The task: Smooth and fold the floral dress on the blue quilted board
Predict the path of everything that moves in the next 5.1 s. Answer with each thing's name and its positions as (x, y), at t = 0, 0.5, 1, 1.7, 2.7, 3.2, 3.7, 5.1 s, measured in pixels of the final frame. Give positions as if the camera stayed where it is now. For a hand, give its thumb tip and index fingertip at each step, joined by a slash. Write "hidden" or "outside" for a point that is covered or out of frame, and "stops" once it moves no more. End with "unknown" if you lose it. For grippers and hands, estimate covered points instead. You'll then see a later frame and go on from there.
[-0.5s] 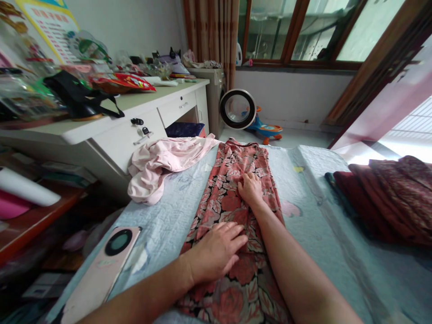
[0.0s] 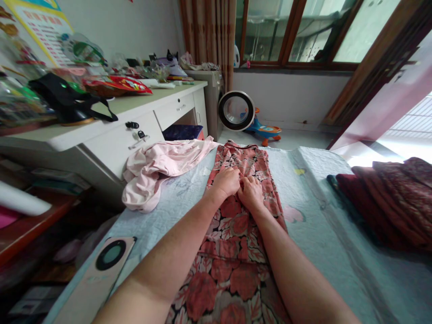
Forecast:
left hand: (236, 178)/(239, 177) (239, 183)/(239, 178) (241, 184)/(239, 178) (239, 181)/(240, 177) (236, 178)/(241, 179) (238, 179)/(237, 175) (235, 172)/(235, 172) (229, 163)/(230, 157)

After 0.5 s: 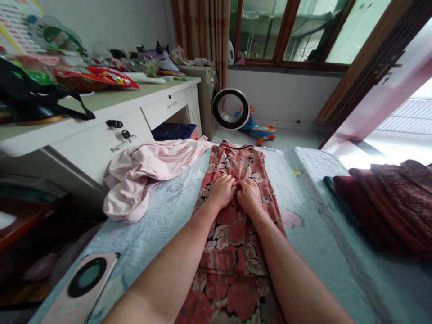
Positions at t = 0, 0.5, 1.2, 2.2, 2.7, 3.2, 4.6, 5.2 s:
left hand: (235, 186)/(235, 181) (237, 188)/(235, 181) (235, 185)/(236, 179) (232, 181)/(237, 182) (234, 183)/(233, 178) (230, 175)/(231, 175) (225, 164)/(225, 158) (225, 163)/(227, 157)

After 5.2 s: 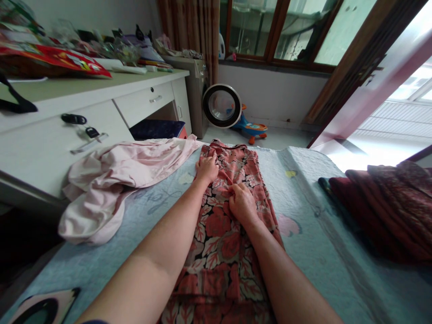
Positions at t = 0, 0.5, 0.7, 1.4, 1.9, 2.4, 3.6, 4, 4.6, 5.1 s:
left hand: (216, 165)/(218, 158) (217, 166)/(219, 165) (216, 167)/(218, 164) (225, 174)/(221, 171) (226, 180)/(221, 170) (220, 169)/(220, 167) (218, 167)/(219, 166) (219, 168)/(220, 165) (218, 167)/(218, 166) (221, 178)/(219, 176)

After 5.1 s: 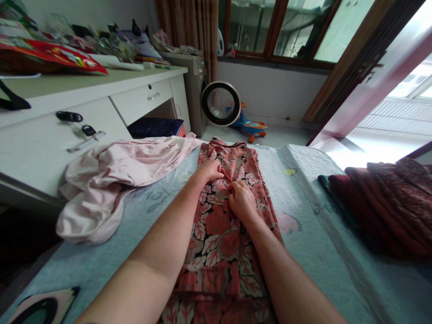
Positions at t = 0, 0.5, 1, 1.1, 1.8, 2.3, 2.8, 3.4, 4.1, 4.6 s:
left hand: (220, 176)/(219, 174) (217, 168)/(218, 168) (216, 167)/(217, 164) (217, 167)/(217, 163) (216, 167)/(218, 163) (217, 166)/(218, 165) (218, 167)/(217, 164) (217, 167)/(217, 163) (222, 174)/(219, 171) (220, 169)/(219, 169)

